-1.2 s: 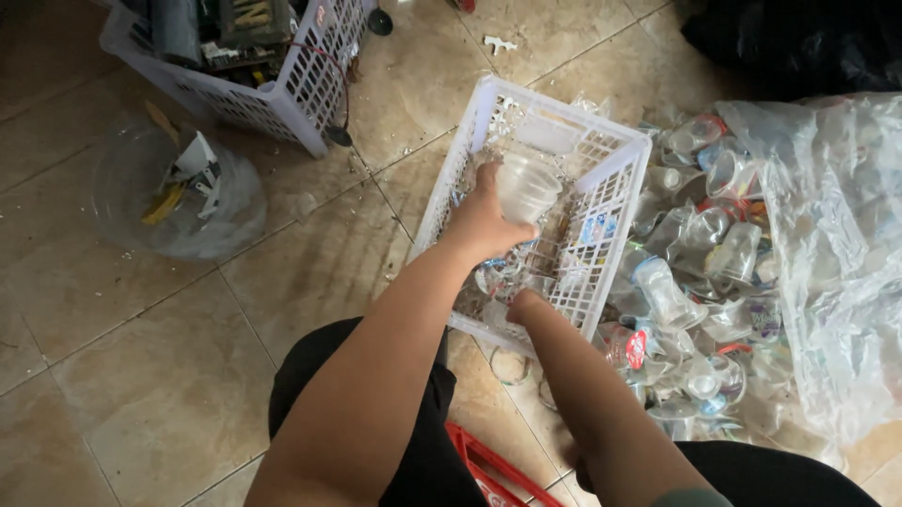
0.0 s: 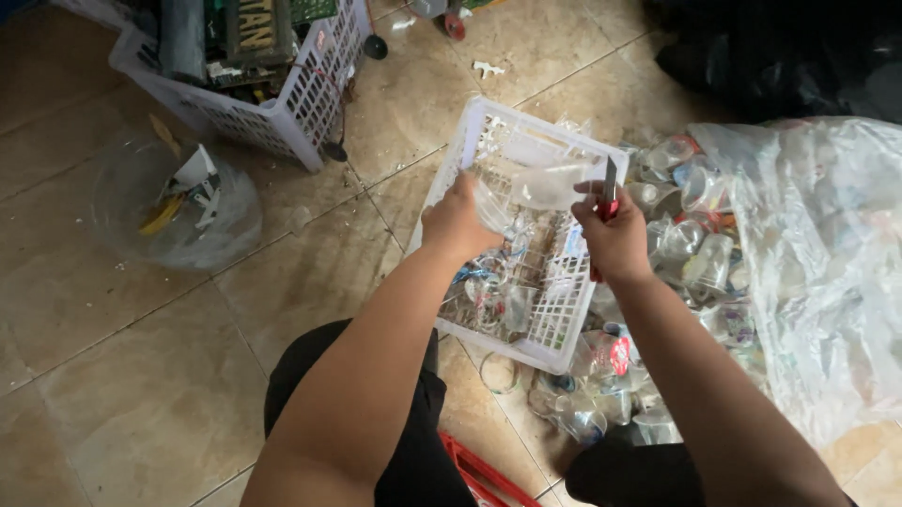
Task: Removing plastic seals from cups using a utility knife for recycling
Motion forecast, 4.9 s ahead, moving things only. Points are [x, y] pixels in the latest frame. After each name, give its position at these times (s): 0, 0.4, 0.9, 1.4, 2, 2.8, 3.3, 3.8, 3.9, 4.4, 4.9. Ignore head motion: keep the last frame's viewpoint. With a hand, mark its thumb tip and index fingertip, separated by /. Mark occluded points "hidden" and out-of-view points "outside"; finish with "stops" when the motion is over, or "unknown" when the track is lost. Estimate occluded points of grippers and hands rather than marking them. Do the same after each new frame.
red utility knife: [606, 211] [588, 218] [552, 213] [547, 270] hidden hidden [576, 203] [558, 195] [554, 195] [601, 218] [557, 235]
stack of clear plastic cups: [488, 211] [508, 235] [520, 248] [506, 227] [502, 226] [484, 215] [508, 226] [523, 238] [523, 236] [508, 248] [514, 237]
clear plastic cup: [548, 187] [534, 217] hidden hidden hidden hidden hidden hidden hidden hidden hidden
clear plastic cup: [516, 308] [516, 308] [516, 308] [516, 308] [528, 280] [540, 250] [570, 280] hidden hidden hidden hidden
left hand: [500, 238]/[472, 188] [533, 264]/[512, 203] [544, 282]/[517, 217] [517, 258]/[496, 193] [510, 252]/[488, 197] [488, 240]/[459, 173] [529, 261]/[513, 186] [543, 280]/[526, 209] [544, 272]/[521, 207] [523, 261]/[517, 192] [538, 279]/[539, 200]
right hand: [577, 208]/[580, 189] [545, 233]/[555, 209] [523, 202]/[526, 212] [527, 215]/[537, 233] [507, 301]/[519, 281] [549, 233]/[548, 232] [544, 222]/[542, 208] [532, 188]/[547, 208] [527, 185]/[542, 205] [568, 224]/[564, 226] [533, 235]/[535, 243]

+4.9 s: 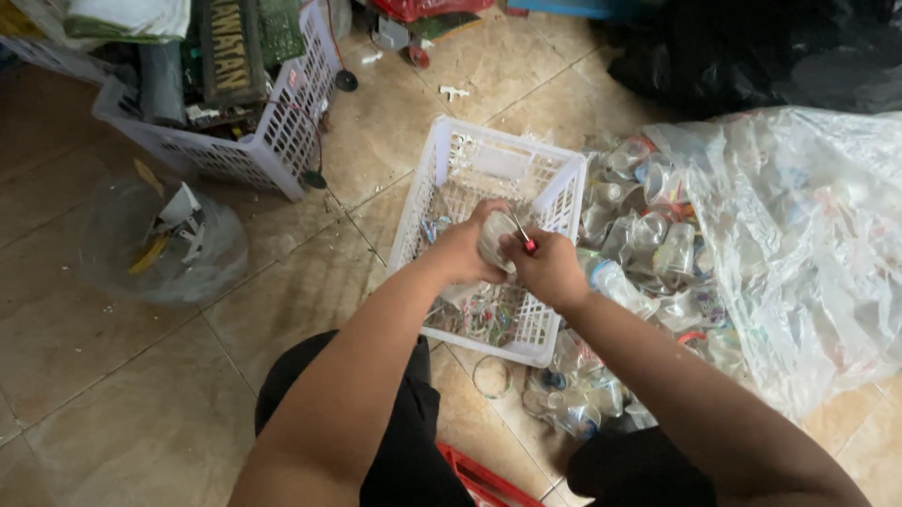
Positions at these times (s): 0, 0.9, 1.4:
red utility knife: [527, 244] [567, 239] [644, 289]
stack of clear plastic cups: [488, 249] [492, 254] [489, 303]
left hand: [513, 286]/[507, 213] [506, 282]/[490, 220] [476, 327]/[483, 281]
right hand: [504, 246]/[508, 253] [532, 241]/[546, 251] [636, 290]/[637, 294]

